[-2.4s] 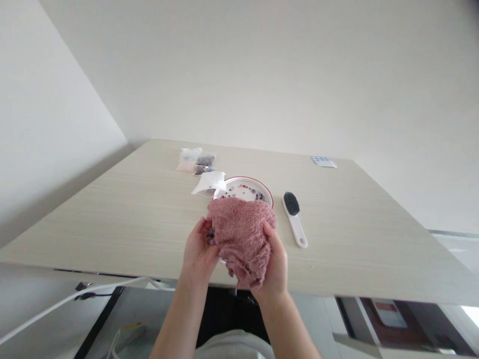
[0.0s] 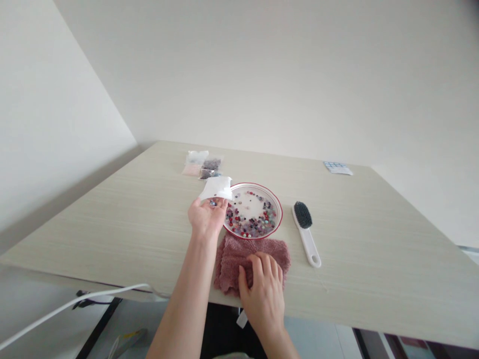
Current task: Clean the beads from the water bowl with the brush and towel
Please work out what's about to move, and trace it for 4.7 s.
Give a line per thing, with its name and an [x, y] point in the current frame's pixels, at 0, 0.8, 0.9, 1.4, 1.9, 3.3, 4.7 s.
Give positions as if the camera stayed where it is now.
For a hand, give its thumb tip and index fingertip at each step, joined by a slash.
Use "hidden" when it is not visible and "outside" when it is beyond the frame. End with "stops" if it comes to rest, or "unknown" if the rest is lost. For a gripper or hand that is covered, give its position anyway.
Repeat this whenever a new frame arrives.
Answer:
pink towel: [251, 263] [251, 263] [251, 263] [251, 269] [254, 273] stops
white brush with black bristles: [306, 231] [306, 231] [306, 231] [306, 231] [307, 230] [295, 215] [293, 215]
small handful of beads: hidden hidden hidden hidden hidden [265, 216] [255, 206]
left hand: [201, 197]/[212, 187] [192, 191]/[212, 178] [193, 192]/[212, 179] [206, 205]/[216, 198] [251, 237]/[253, 242] [263, 221]/[268, 218] [256, 196]/[258, 197]
right hand: [245, 268]/[247, 263] [245, 268]/[246, 266] [246, 268]/[246, 266] [271, 256]/[268, 256] [301, 233]/[314, 218] [289, 216]/[297, 202] [289, 216]/[297, 202]

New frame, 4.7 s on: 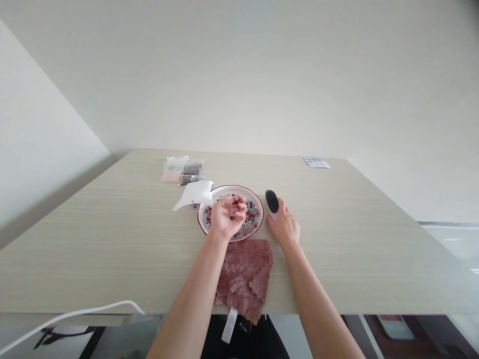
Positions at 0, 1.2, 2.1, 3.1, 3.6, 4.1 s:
white brush with black bristles: [275, 213] [241, 237] [239, 222] [244, 228] [239, 227] [230, 222]
small handful of beads: [234, 209] hidden hidden [225, 211] [225, 212] hidden
left hand: [235, 199]/[236, 200] [224, 195]/[235, 184] [232, 194]/[238, 191] [227, 201]/[227, 185] [219, 195]/[228, 183] [230, 192]/[234, 185]
right hand: [271, 215]/[278, 200] [236, 230]/[248, 203] [233, 219]/[243, 198] [248, 221]/[255, 206] [242, 219]/[248, 201] [228, 223]/[240, 202]

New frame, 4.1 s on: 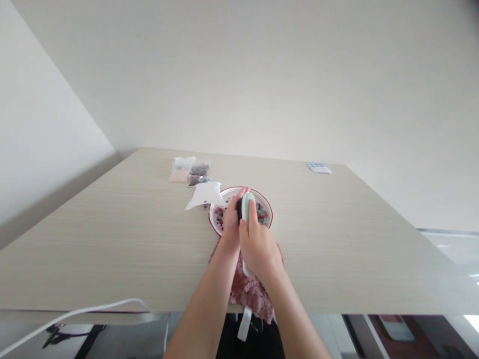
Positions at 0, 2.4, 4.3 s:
white brush with black bristles: [246, 221] [258, 222] [255, 213]
right hand: [244, 223]/[253, 202] [259, 219]/[267, 200] [250, 214]/[257, 194]

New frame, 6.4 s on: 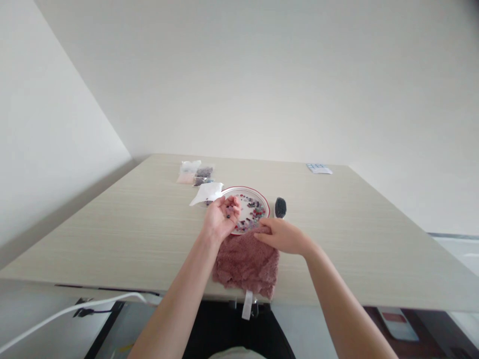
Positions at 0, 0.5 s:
left hand: [227, 199]/[230, 197] [246, 209]/[253, 213]
right hand: [257, 234]/[265, 236] [258, 221]/[262, 228]

